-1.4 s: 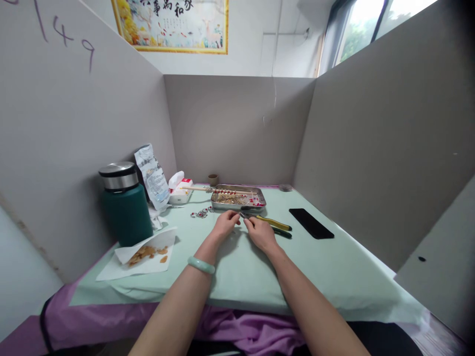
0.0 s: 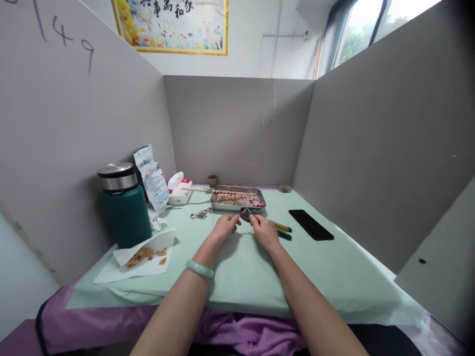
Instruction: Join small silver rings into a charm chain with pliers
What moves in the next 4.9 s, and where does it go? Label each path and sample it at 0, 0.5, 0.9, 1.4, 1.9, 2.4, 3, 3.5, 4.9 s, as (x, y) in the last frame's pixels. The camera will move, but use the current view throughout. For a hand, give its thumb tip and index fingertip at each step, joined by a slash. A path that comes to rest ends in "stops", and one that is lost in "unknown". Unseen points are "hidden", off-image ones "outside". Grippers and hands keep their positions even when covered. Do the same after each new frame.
left hand: (240, 217)/(241, 226) (241, 215)/(243, 221) (238, 216)/(242, 217) (238, 216)/(238, 222) (239, 214)/(238, 219) (241, 214)/(239, 220) (241, 213)/(240, 218) stops

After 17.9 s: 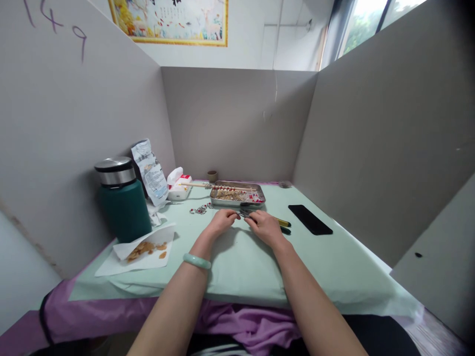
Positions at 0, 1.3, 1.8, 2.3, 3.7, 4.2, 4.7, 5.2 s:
left hand: (236, 217)/(241, 220) (240, 209)/(240, 215) (241, 208)/(239, 214) (236, 210)/(239, 216) (239, 210)/(240, 214) stops

